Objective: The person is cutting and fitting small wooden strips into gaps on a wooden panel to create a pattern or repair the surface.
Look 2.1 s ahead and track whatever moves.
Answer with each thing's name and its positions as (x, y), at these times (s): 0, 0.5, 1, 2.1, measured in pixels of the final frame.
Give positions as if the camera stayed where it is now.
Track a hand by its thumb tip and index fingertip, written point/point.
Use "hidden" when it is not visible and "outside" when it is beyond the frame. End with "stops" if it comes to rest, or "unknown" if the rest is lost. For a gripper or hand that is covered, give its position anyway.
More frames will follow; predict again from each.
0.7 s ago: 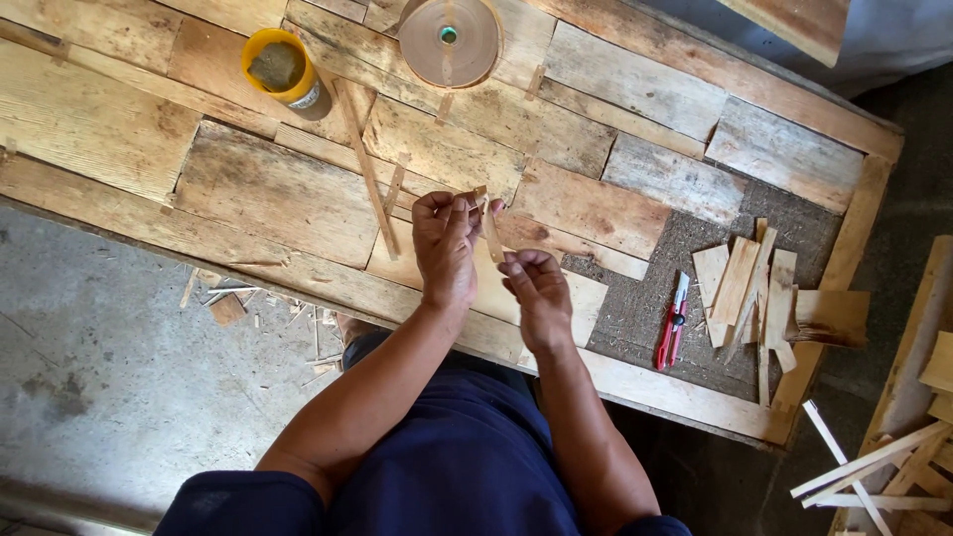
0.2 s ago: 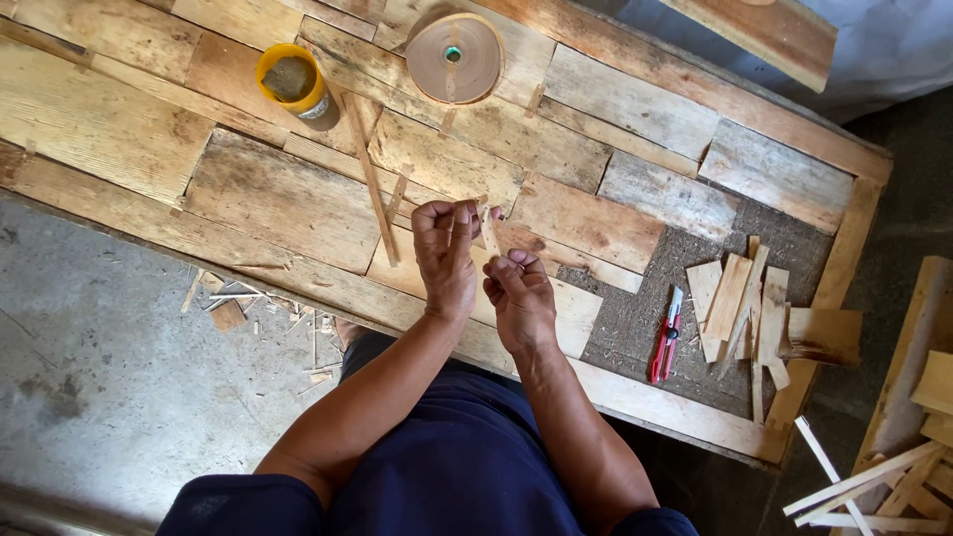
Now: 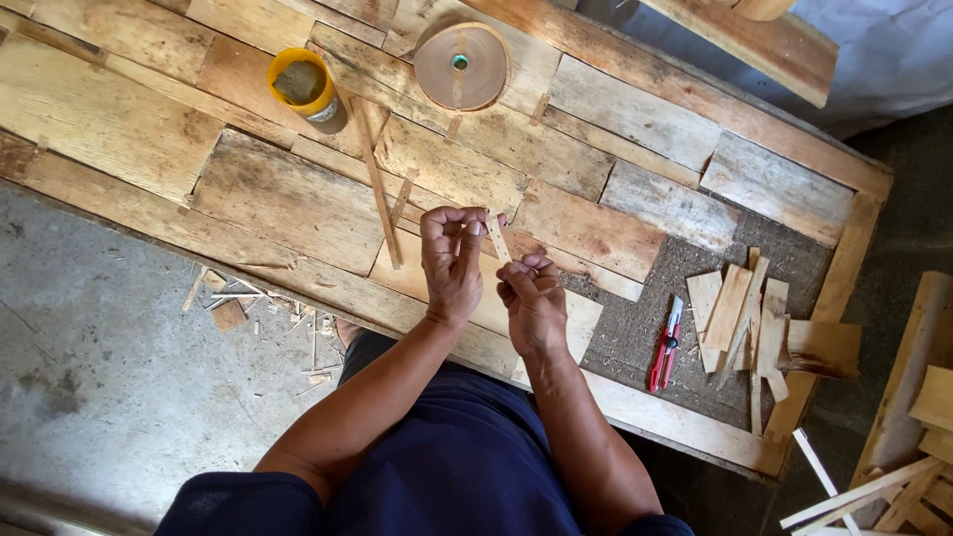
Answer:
short strip of brown paper tape: (496, 237) (505, 252) (349, 151) hidden
left hand: (470, 222)/(464, 218) (438, 255)/(442, 225) (272, 163)/(263, 151) (308, 86)/(287, 93)
right hand: (514, 268)/(529, 260) (524, 262)/(542, 244) (374, 149)/(374, 124) (316, 90)/(326, 72)

